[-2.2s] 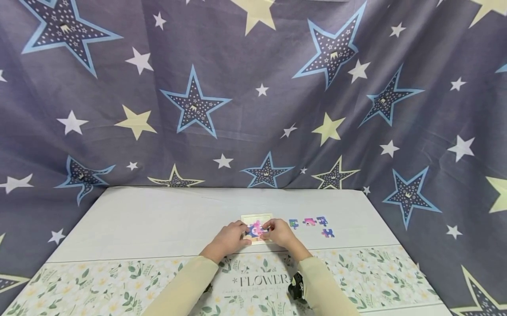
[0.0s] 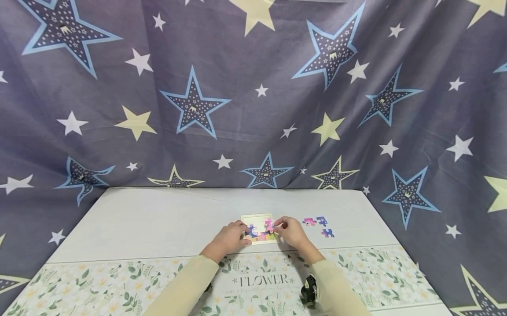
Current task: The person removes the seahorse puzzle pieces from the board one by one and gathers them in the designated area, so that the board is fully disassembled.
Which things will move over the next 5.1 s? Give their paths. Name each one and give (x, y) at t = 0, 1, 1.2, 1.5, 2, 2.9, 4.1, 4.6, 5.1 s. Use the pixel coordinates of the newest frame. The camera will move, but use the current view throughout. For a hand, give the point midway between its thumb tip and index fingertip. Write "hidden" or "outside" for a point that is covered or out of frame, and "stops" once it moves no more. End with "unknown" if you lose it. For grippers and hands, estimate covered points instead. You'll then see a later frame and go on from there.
pink puzzle piece: (269, 226) (289, 227) (294, 228) (300, 228) (310, 231) stops
right hand: (269, 226) (288, 229) (293, 229) (300, 231) (309, 234) stops

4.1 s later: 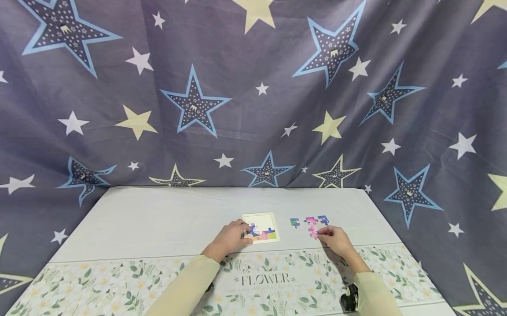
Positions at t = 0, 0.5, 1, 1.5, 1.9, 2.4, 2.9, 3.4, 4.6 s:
right hand: (313, 234) (313, 234) (313, 234) (306, 227) (295, 225) (274, 224) (261, 225) (253, 226) (252, 228)

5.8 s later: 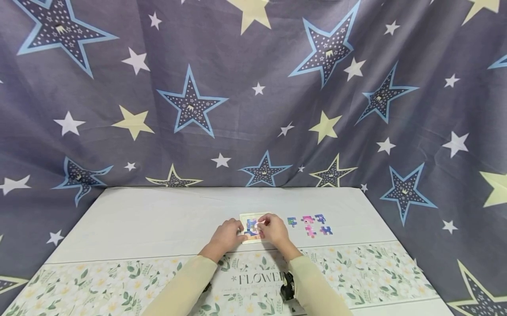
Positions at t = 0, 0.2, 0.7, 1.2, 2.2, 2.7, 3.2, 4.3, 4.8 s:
blue and white puzzle piece: (252, 225) (255, 225) (263, 225) (271, 227) (290, 233) stops
right hand: (253, 223) (256, 223) (264, 224) (274, 226) (291, 231) (297, 236) (298, 236) (296, 233) (289, 230)

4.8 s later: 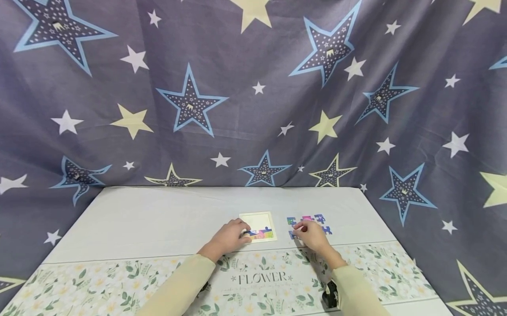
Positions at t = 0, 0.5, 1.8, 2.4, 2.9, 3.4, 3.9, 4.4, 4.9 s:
blue and yellow puzzle piece: (269, 233) (269, 233) (268, 232) (268, 231) (269, 231) (273, 231) (278, 232) (286, 234) (292, 234)
right hand: (289, 230) (272, 231) (263, 232) (264, 232) (265, 232) (269, 231) (275, 233) (282, 234) (288, 235)

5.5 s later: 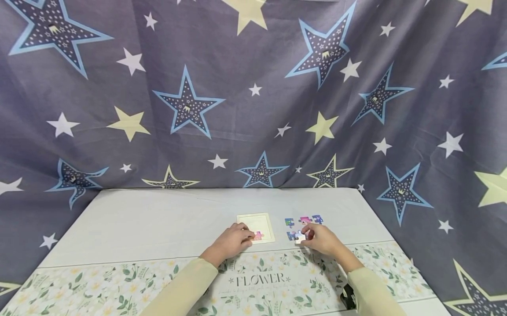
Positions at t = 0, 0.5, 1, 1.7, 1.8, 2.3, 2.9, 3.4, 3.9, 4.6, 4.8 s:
blue and yellow puzzle piece: (299, 237) (307, 239) (319, 242) (331, 243) stops
right hand: (296, 237) (304, 239) (314, 242) (326, 244) (327, 244) (325, 243) (324, 242) (325, 242) (325, 242) (321, 236) (314, 233)

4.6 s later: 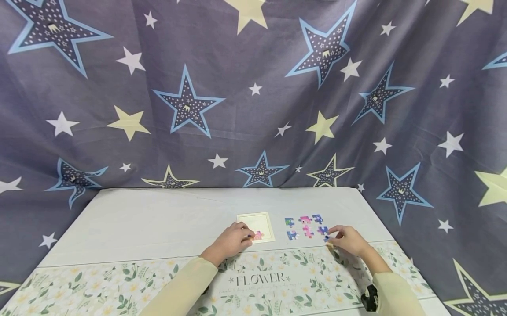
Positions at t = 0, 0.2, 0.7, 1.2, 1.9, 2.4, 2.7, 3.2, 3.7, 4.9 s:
right hand: (321, 235) (314, 233) (297, 231) (279, 231) (257, 232) (252, 234) stops

